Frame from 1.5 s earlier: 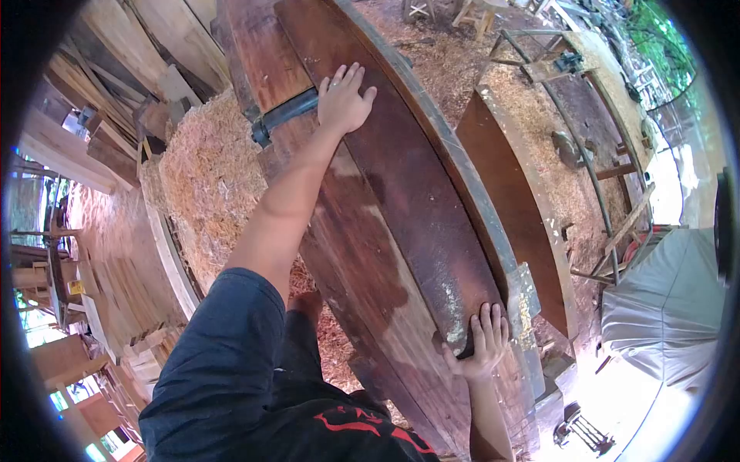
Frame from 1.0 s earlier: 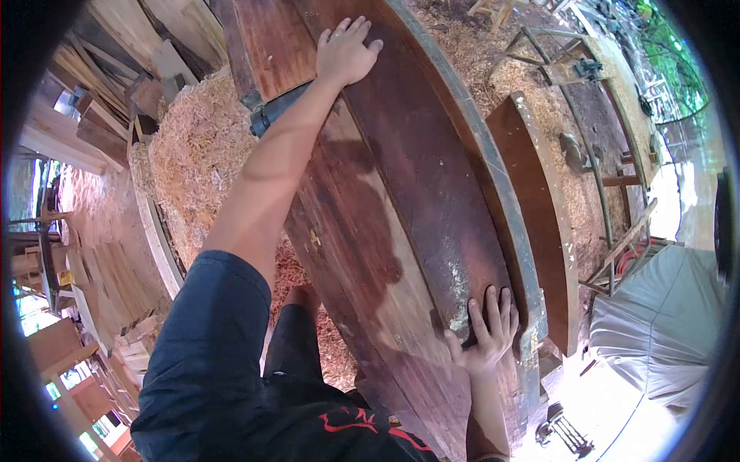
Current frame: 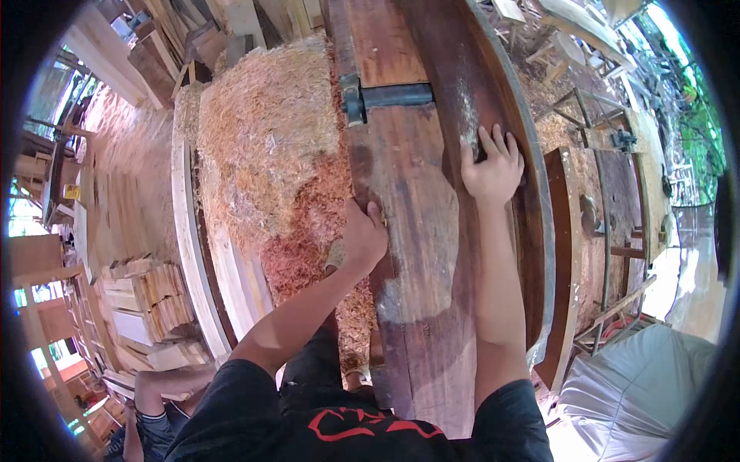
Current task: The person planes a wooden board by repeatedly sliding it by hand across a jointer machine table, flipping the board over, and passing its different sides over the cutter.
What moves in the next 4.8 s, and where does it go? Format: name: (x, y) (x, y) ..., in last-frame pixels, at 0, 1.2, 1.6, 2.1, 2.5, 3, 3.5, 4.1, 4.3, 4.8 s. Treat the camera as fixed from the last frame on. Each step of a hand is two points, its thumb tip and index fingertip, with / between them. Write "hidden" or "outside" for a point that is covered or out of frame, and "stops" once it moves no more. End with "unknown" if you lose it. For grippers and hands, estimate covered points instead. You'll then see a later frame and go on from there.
long dark reddish-brown wooden board: (457, 58) outside (331, 15) (401, 346) (451, 388) (495, 360) (506, 282) (500, 246) (496, 227) (490, 185)
left hand: (372, 203)/(356, 202) (379, 209)/(360, 204) (366, 231)/(369, 225) (345, 307)/(343, 288) (453, 426)/(464, 416) (510, 338)/(515, 314) (510, 216)/(511, 189) (499, 158)/(498, 135) (495, 138)/(494, 117) (479, 81)/(475, 64)
right hand: (467, 142)/(485, 128) (344, 33)/(369, 14) (299, 124)/(331, 87) (411, 457)/(428, 443) outside (478, 461)/outside (483, 429)/(497, 432) (486, 405)/(500, 411) (489, 394)/(508, 398) (495, 350)/(511, 358)

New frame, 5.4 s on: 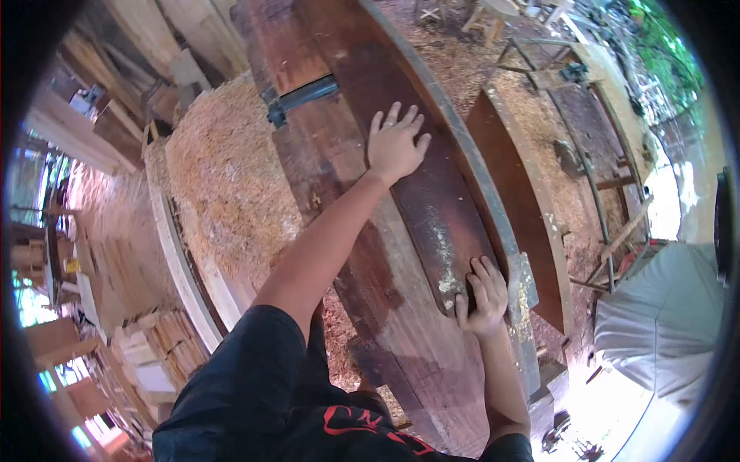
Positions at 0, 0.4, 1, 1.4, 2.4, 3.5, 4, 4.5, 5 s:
long dark reddish-brown wooden board: (407, 156) (398, 130) (377, 87) (360, 72) (335, 39) (233, 21) (226, 52) (333, 288) (432, 366)
left hand: (426, 135)/(419, 115) (408, 104)/(403, 87) (382, 56)/(375, 44) (277, 126)/(260, 120) (306, 170)/(295, 184) (312, 174)/(297, 184) (266, 216)/(274, 225) (287, 284)/(276, 265) (438, 365)/(437, 344)
right hand: (462, 289)/(470, 271) (436, 260)/(453, 227) (394, 186)/(412, 151) (387, 133)/(391, 112) (356, 64)/(357, 51) (223, 67)/(246, 41) (235, 173)/(253, 128) (397, 430)/(411, 406) outside

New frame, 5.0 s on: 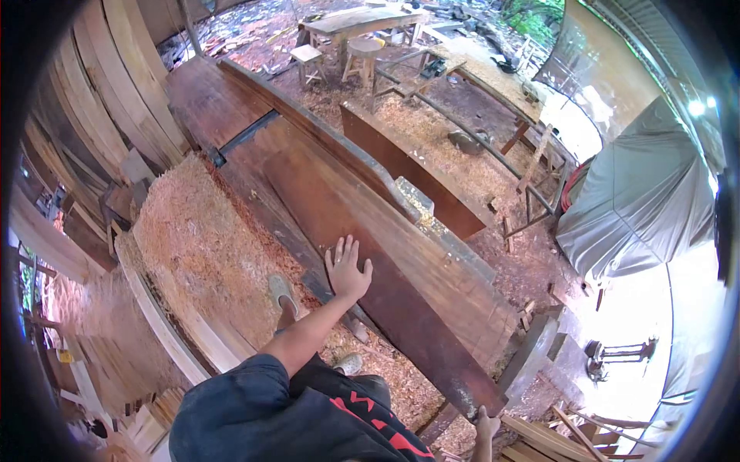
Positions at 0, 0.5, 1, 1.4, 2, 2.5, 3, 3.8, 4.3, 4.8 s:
long dark reddish-brown wooden board: (376, 283) (374, 220) (332, 181) (323, 173) (325, 179) (327, 184) (298, 166) (266, 148) (254, 134) (250, 122)
left hand: (368, 261)/(356, 242) (368, 199)/(358, 183) (319, 153)/(311, 142) (305, 143)/(298, 132) (278, 136)/(270, 129) (307, 251)/(298, 262) (307, 252)/(297, 263) (307, 252)/(294, 262) (312, 255)/(297, 262) (319, 259)/(301, 264)
right hand: (482, 407)/(491, 405) (504, 327)/(506, 329) (461, 281)/(471, 294) (448, 269)/(450, 275) (413, 245)/(432, 230) (394, 250)/(392, 240) (359, 221)/(357, 212) (309, 174)/(307, 163) (283, 150)/(282, 139) (267, 132)/(266, 123)

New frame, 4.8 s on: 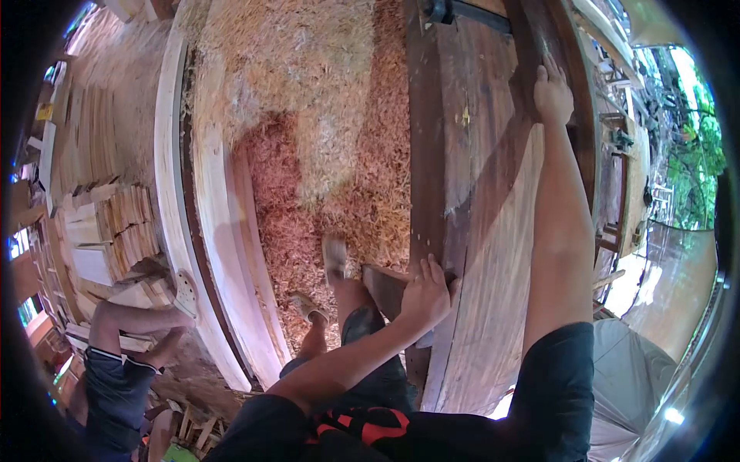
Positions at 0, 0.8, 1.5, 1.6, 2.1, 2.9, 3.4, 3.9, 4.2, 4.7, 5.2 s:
long dark reddish-brown wooden board: (534, 29) outside outside outside outside outside outside outside (303, 29) (214, 186) (268, 288)
left hand: (458, 280)/(429, 255) (396, 200)/(385, 193) (439, 105)/(445, 100) (430, 81)/(433, 75) (249, 54)/(250, 38) (199, 92)/(205, 101) (325, 14)/(328, 30) (208, 109)/(209, 86) (156, 246)/(136, 216) (146, 330)/(129, 313) (129, 285)/(121, 257)
right hand: (542, 67)/(545, 53) (525, 4)/outside outside outside outside outside outside (324, 68)/(334, 91) (350, 32)/(314, 43) (351, 64)/(315, 79) (377, 267)/(345, 261)

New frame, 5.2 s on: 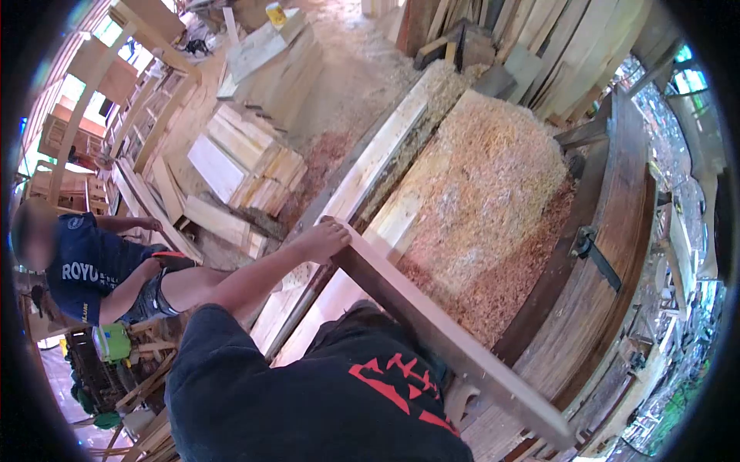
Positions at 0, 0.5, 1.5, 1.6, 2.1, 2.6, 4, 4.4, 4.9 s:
long dark reddish-brown wooden board: (445, 335) (425, 387) (454, 447) (456, 446) (444, 454) (448, 460) (473, 460) outside outside
left hand: (331, 258)/(346, 239) (407, 292)/(428, 291) (490, 399)/(512, 401) (461, 445)/(490, 449) outside outside outside outside outside
right hand: (488, 356)/(469, 344) (457, 409)/(445, 394) outside outside outside outside outside outside outside

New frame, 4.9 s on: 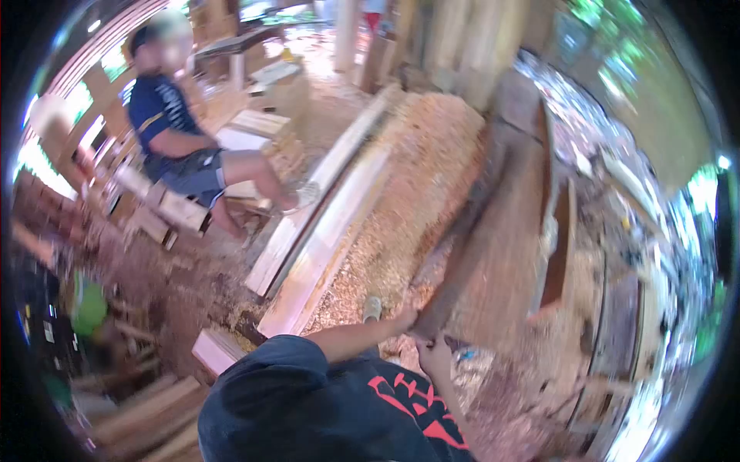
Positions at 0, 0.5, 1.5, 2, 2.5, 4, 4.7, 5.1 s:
long dark reddish-brown wooden board: (468, 243) (472, 243) (469, 240) (489, 241) (491, 235) (473, 229) (545, 260) (568, 267)
left hand: (420, 309)/(427, 318) (412, 306)/(419, 313) (400, 308)/(403, 312) (434, 320)/(413, 302) (426, 323)/(411, 302) (396, 302)/(393, 287) (505, 248)/(516, 255) (537, 235)/(561, 265)
right hand: (416, 339)/(430, 332) (418, 370)/(424, 366) (424, 377)/(426, 378) (414, 359)/(415, 360) (414, 362)/(412, 370) (423, 364)/(420, 370) (457, 370)/(453, 358) (475, 374)/(469, 358)

